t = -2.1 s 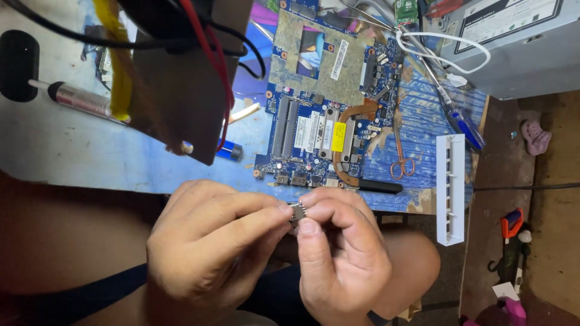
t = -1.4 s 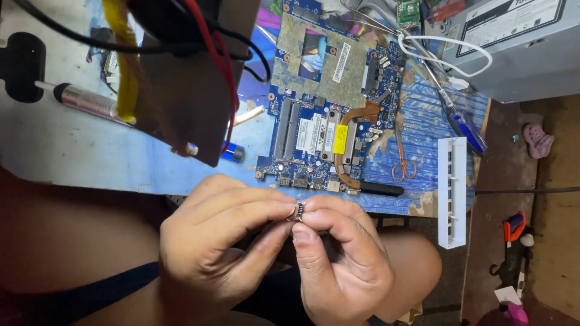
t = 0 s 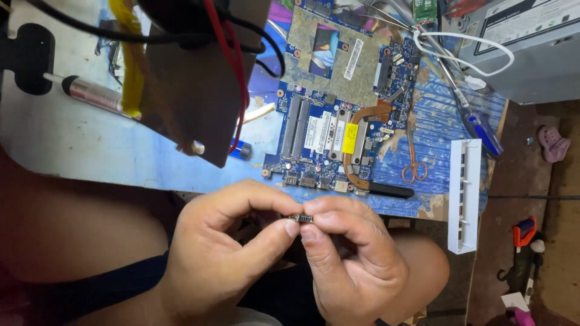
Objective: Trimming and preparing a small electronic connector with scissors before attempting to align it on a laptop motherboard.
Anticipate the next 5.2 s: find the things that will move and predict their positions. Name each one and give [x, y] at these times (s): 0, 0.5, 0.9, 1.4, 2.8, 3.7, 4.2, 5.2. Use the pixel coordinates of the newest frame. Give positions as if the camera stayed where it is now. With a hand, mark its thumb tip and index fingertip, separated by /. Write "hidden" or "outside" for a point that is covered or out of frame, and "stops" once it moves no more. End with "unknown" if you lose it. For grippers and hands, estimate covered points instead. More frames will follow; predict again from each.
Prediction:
small metal USB connector: [303, 218] [305, 226] [299, 233] [318, 232] [272, 212] [270, 191] [275, 185] [277, 178]
left hand: [295, 223]/[299, 213] [296, 228]/[299, 219] [291, 233]/[299, 224] [316, 244]/[314, 229] [266, 215]/[272, 213] [265, 193]/[273, 200] [266, 184]/[272, 197] [252, 190]/[256, 203]
right hand: [310, 229]/[320, 220] [311, 236]/[325, 229] [304, 242]/[312, 238] [326, 240]/[332, 235] [314, 225]/[319, 217] [275, 196]/[278, 192] [277, 188]/[292, 182] [276, 181]/[283, 173]

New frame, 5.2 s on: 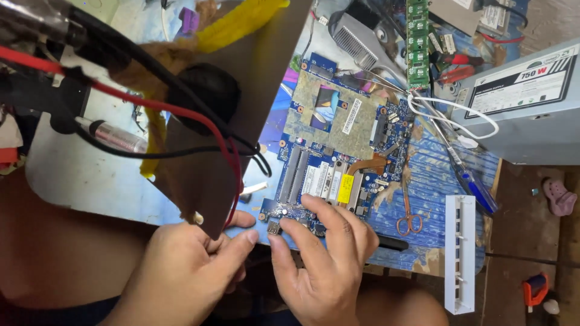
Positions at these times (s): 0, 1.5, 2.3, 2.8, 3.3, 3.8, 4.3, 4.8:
left hand: [250, 235]/[253, 247] [256, 217]/[252, 227] [265, 219]/[255, 223] [272, 268]/[281, 267] unknown

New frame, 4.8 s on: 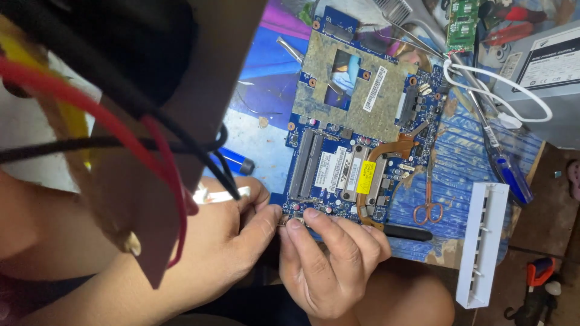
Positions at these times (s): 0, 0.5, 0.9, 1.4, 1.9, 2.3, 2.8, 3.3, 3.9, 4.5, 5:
left hand: [276, 208]/[252, 230] [276, 217]/[250, 236] [272, 208]/[246, 240] [267, 203]/[244, 236] [273, 198]/[245, 231] [271, 208]/[248, 237] [273, 210]/[245, 227] [274, 211]/[241, 228] [256, 207]/[239, 240] [267, 206]/[243, 241] [267, 206]/[242, 230]
right hand: [285, 230]/[291, 227] [281, 257]/[276, 228] [281, 225]/[259, 236] [281, 223]/[259, 244] [280, 222]/[258, 251] [282, 223]/[261, 240] [281, 226]/[265, 227] [282, 225]/[268, 224] [281, 222]/[260, 241] [282, 223]/[261, 243] [281, 220]/[262, 249]

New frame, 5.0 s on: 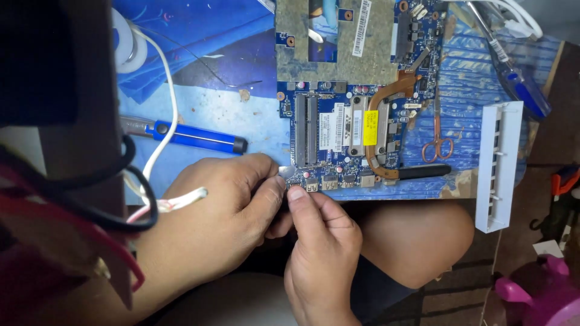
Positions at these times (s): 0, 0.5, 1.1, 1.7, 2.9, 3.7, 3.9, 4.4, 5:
small metal USB connector: [294, 186] [295, 185] [297, 188] [298, 187] [299, 188] [299, 190] [299, 190] [301, 189] [325, 208]
left hand: [278, 180]/[260, 208] [283, 183]/[263, 212] [287, 181]/[264, 210] [288, 181]/[270, 209] [287, 178]/[262, 208] [288, 180]/[265, 224] [285, 179]/[271, 226] [290, 182]/[282, 219] [280, 186]/[276, 230]
right hand: [296, 190]/[284, 220] [298, 191]/[285, 219] [298, 201]/[285, 204] [303, 198]/[296, 191] [304, 201]/[340, 171] [302, 195]/[315, 166] [303, 192]/[314, 165] [309, 196]/[308, 180] [330, 224]/[333, 210]

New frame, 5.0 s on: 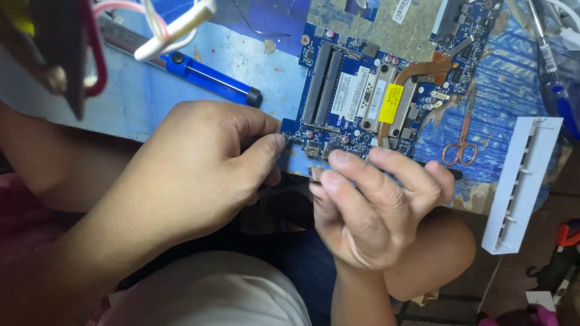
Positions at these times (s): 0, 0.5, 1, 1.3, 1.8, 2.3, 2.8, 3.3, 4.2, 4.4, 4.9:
small metal USB connector: [317, 174] [341, 208] [355, 226] [372, 224] [373, 216] [369, 209] [372, 204] [379, 203] [423, 222] [401, 212] [410, 234]
small copper-coloured scissors: [463, 138] [463, 138] [463, 138] [463, 138] [465, 115] [479, 111] [505, 124] [452, 229] [427, 205] [422, 200] [380, 256]
left hand: [276, 142]/[261, 187] [306, 215]/[324, 185] [348, 236]/[366, 216] [369, 237]/[387, 214] [372, 228]/[389, 207] [372, 220]/[388, 197] [372, 215]/[392, 202] [378, 208]/[395, 215] [420, 221]/[440, 213] [408, 229]/[417, 227] [407, 242]/[420, 228]
right hand: [319, 191]/[326, 179] [348, 227]/[358, 207] [457, 208]/[470, 200] [480, 140]/[504, 127] [472, 139]/[467, 134] [500, 130]/[505, 99] [505, 126]/[506, 100] [476, 236]/[480, 202] [390, 218]/[418, 187] [393, 215]/[415, 199] [361, 270]/[380, 256]

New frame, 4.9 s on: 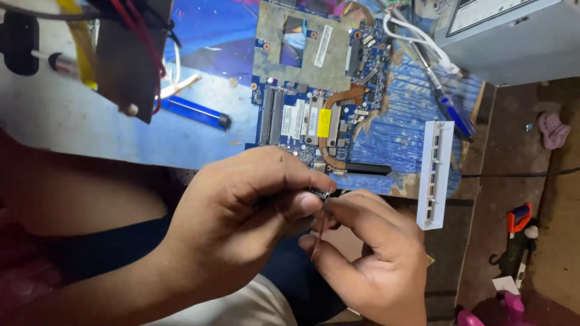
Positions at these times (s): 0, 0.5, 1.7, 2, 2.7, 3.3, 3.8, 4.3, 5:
small metal USB connector: [319, 194] [323, 203] [323, 210] [323, 212] [323, 217] [325, 222] [335, 229] [339, 229] [343, 230]
small copper-coloured scissors: [321, 226] [327, 227] [325, 241] [325, 246] [325, 253] [317, 266] [321, 261] [331, 261] [331, 264]
left hand: [316, 197]/[327, 191] [322, 202]/[333, 199] [324, 204]/[335, 212] [325, 207]/[334, 215] [327, 212]/[336, 221] [326, 221]/[338, 218] [315, 225]/[341, 218] [303, 219]/[334, 224] [306, 223]/[334, 224]
right hand: [304, 233]/[316, 221] [310, 230]/[322, 230] [311, 234]/[320, 244] [313, 233]/[323, 245] [313, 235]/[329, 252] [302, 247]/[306, 222] [305, 256]/[308, 240] [311, 268]/[314, 249] [314, 265]/[316, 230]

